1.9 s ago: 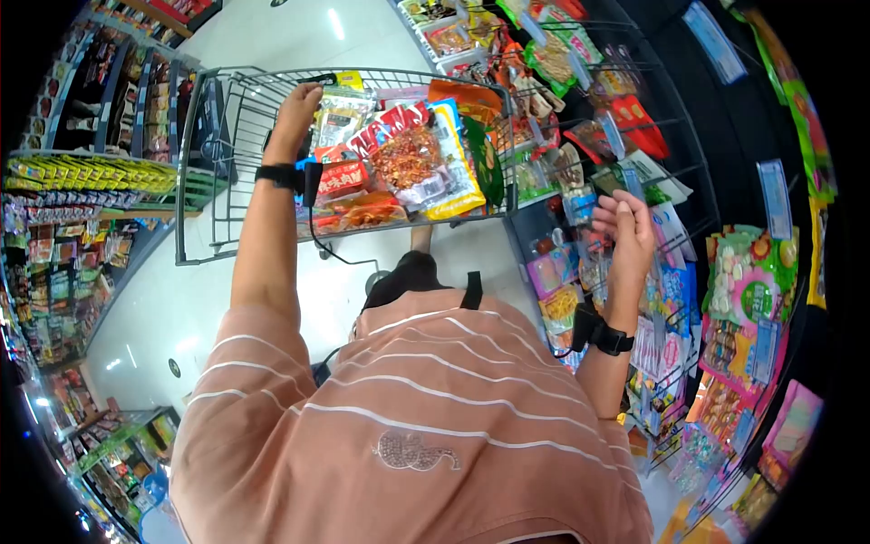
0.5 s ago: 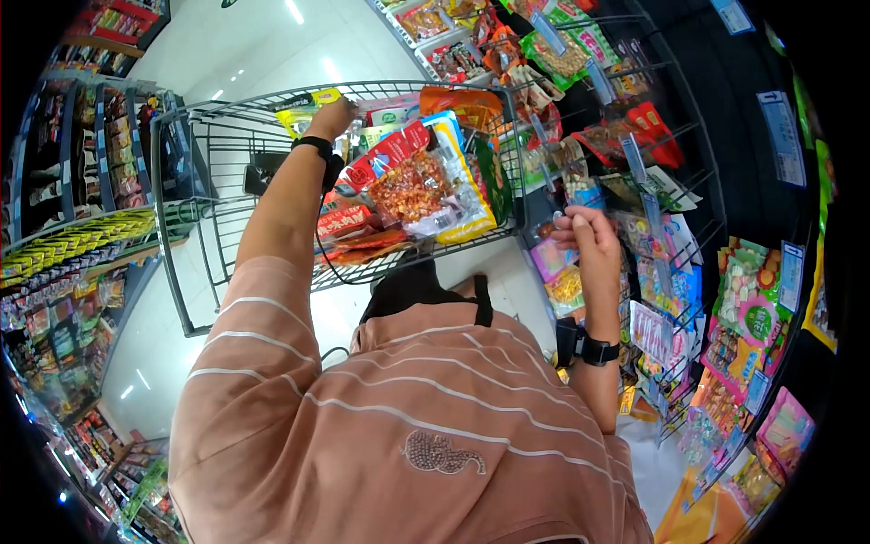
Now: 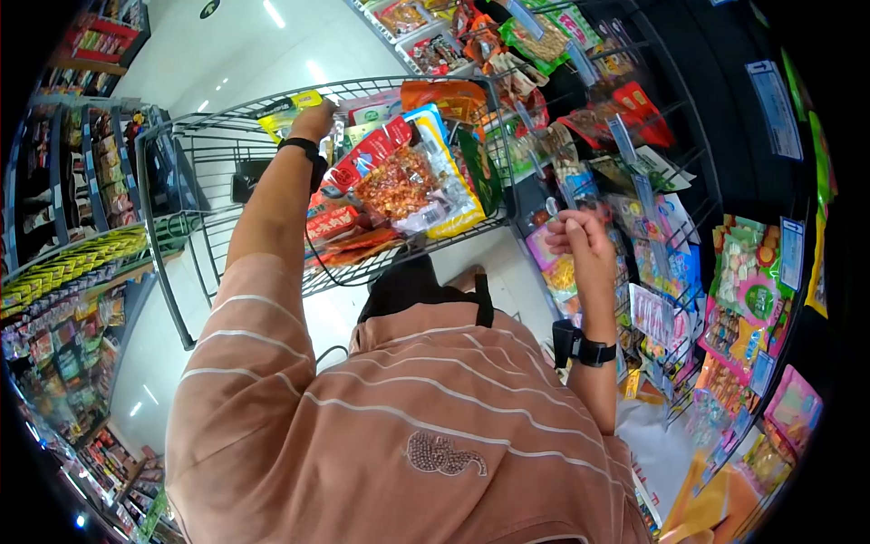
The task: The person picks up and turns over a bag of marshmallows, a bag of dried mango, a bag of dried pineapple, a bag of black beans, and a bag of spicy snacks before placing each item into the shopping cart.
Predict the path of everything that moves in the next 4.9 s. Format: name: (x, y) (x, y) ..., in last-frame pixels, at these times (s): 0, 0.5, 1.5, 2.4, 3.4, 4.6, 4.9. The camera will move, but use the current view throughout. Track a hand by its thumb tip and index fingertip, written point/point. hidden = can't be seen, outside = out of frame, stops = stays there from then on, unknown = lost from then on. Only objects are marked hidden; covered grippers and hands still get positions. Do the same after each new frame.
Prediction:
clear bag of dried mango: (333, 132) (301, 141) (576, 271) (667, 262) (689, 281) (710, 302) (703, 320)
left hand: (330, 117)/(333, 109) (262, 130)/(260, 126) (571, 185)/(591, 138) (647, 243)/(653, 230) (675, 236)/(671, 220) (691, 284)/(682, 270) (681, 309)/(682, 290)
right hand: (571, 222)/(559, 217) (569, 219)/(555, 212) (633, 267)/(609, 233) (692, 278)/(689, 258) (705, 327)/(703, 301) (704, 367)/(711, 322) (687, 376)/(699, 343)

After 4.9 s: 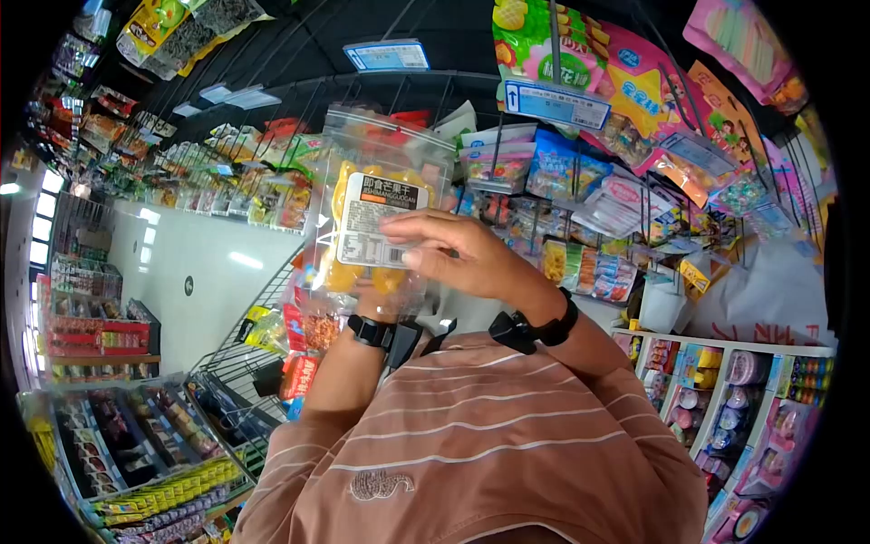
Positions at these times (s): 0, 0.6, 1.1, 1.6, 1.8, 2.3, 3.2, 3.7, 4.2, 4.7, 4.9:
clear bag of dried mango: (377, 215) (424, 189) (418, 143) (409, 131) (405, 128) (404, 123) (450, 60) stops
left hand: (393, 225)/(425, 203) (390, 186)/(396, 183) (390, 147)/(379, 139) (385, 132)/(367, 125) (381, 132)/(365, 127) (378, 122)/(366, 121) (313, 237)/(310, 230) (239, 308)/(243, 307) (260, 320)/(257, 315) (277, 312)/(277, 307) (273, 317)/(274, 317)
right hand: (410, 259)/(387, 230) (476, 195)/(457, 188) (479, 145)/(462, 144) (474, 124)/(457, 116) (468, 124)/(453, 115) (455, 122)/(449, 117) (481, 65)/(481, 67) (445, 146)/(445, 132) (355, 213)/(354, 213) (350, 233)/(351, 234) (344, 236)/(345, 238)

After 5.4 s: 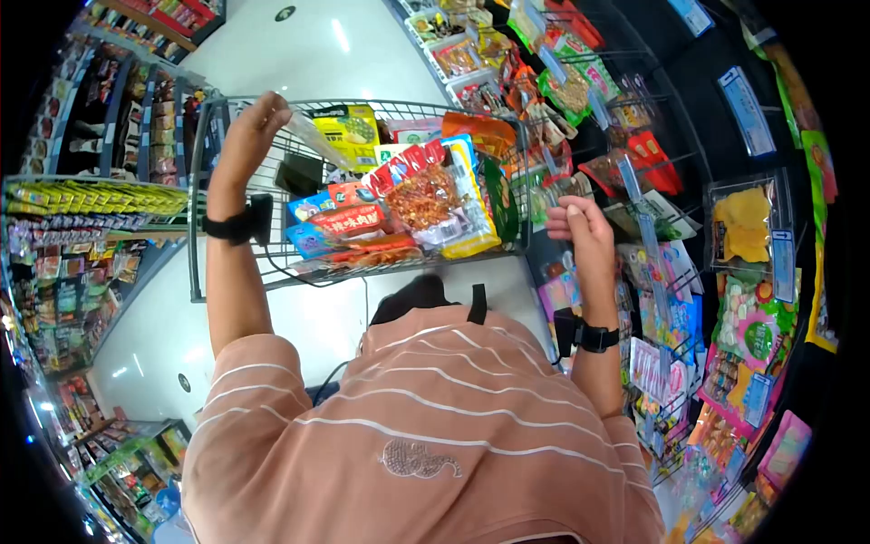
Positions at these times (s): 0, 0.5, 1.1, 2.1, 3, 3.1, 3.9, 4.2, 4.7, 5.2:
clear bag of dried mango: (315, 140) (542, 290) (649, 277) (664, 300) (695, 291) (701, 288) (718, 249) (727, 246) (739, 234) (741, 226)
left hand: (287, 112)/(281, 110) (423, 173)/(436, 149) (614, 236)/(623, 232) (647, 276)/(642, 242) (700, 267)/(688, 255) (708, 267)/(696, 256) (728, 242)/(717, 224) (721, 234)/(711, 209) (595, 227)/(584, 206) (459, 257)/(450, 237)
right hand: (572, 207)/(561, 200) (592, 220)/(557, 194) (672, 309)/(663, 288) (686, 368)/(689, 326) (706, 346)/(699, 323) (712, 343)/(706, 320) (731, 309)/(733, 287) (740, 293)/(731, 278) (749, 282)/(740, 268) (701, 310)/(706, 296)

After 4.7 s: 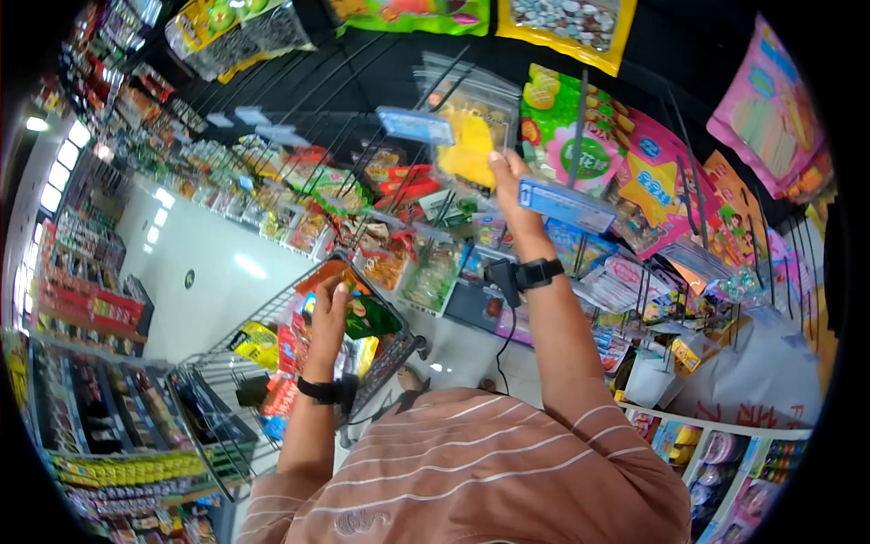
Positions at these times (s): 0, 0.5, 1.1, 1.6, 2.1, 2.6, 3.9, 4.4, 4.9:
yellow bag of dried pineapple: (257, 344) (257, 344) (257, 344) (257, 344) (265, 344) (257, 340) (245, 357) (211, 338) (264, 321)
left hand: (343, 287)/(341, 279) (328, 373)/(323, 365) (240, 368)/(250, 373) (255, 336)/(257, 346) (279, 352)/(271, 335) (266, 326)/(271, 330) (222, 361)/(225, 362) (170, 357)/(178, 345) (206, 320)/(219, 307)
right hand: (495, 154)/(491, 156) (489, 229)/(488, 213) (380, 330)/(381, 323) (342, 323)/(344, 320) (344, 319)/(350, 318) (350, 323)/(357, 322) (341, 308)/(344, 307) (288, 303)/(290, 298) (305, 301)/(301, 296)

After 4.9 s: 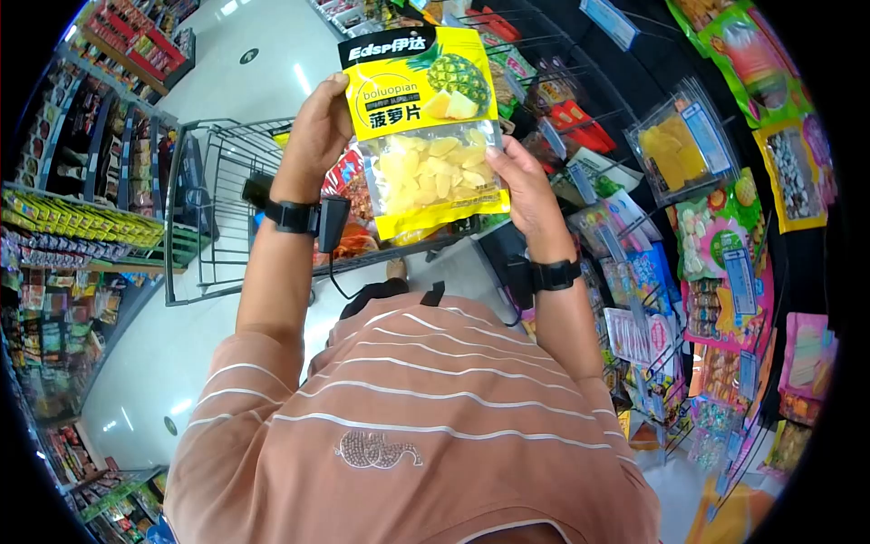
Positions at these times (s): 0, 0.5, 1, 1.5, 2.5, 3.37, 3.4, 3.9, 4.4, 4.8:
yellow bag of dried pineapple: (424, 132) (485, 132) (505, 134) (469, 148) (569, 104) (582, 84) (582, 85) (618, 83) (628, 79) (628, 79)
left hand: (339, 79)/(367, 79) (418, 99)/(447, 98) (457, 130)/(467, 128) (465, 111)/(534, 129) (531, 73)/(532, 89) (548, 51)/(548, 62) (547, 51)/(546, 62) (451, 92)/(450, 101) (311, 106)/(315, 116) (293, 130)/(293, 136)
right hand: (491, 149)/(479, 140) (540, 175)/(531, 164) (558, 186)/(548, 168) (516, 244)/(495, 178) (610, 130)/(598, 121) (622, 105)/(612, 96) (622, 105)/(613, 96) (639, 94)/(636, 99) (623, 137)/(629, 133) (530, 142)/(529, 138)

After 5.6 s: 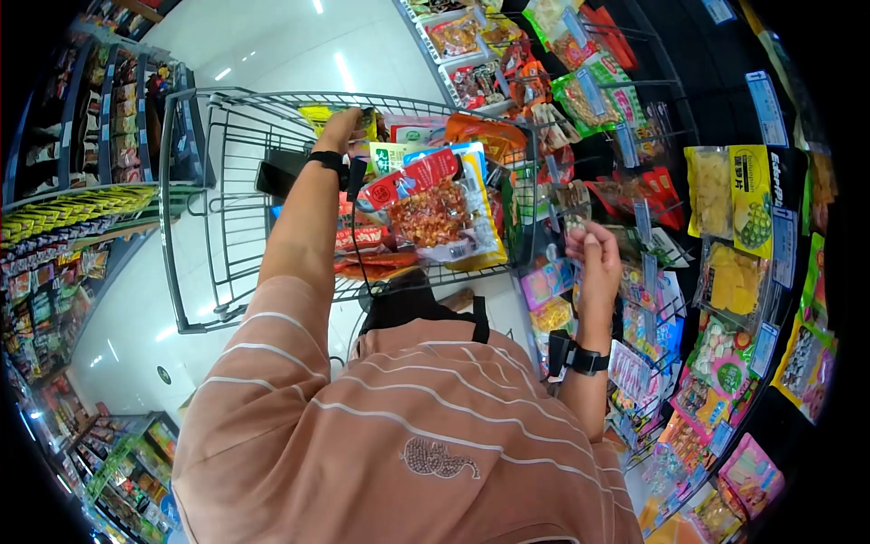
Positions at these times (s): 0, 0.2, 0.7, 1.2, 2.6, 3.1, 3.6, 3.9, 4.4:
yellow bag of dried pineapple: (336, 125) (333, 128) (307, 143) (526, 312) (660, 340) (668, 389) (697, 327) (719, 287) (729, 272)
left hand: (360, 108)/(364, 118) (354, 120)/(358, 122) (269, 148)/(280, 144) (371, 226)/(408, 206) (627, 351)/(626, 311) (643, 352)/(649, 336) (680, 295)/(674, 262) (700, 270)/(694, 232) (707, 241)/(700, 209)
right hand: (592, 235)/(585, 226) (588, 237)/(582, 228) (581, 241)/(573, 227) (592, 316)/(601, 255) (656, 354)/(652, 329) (625, 443)/(651, 404) (679, 353)/(679, 333) (693, 308)/(691, 292) (711, 300)/(705, 285)

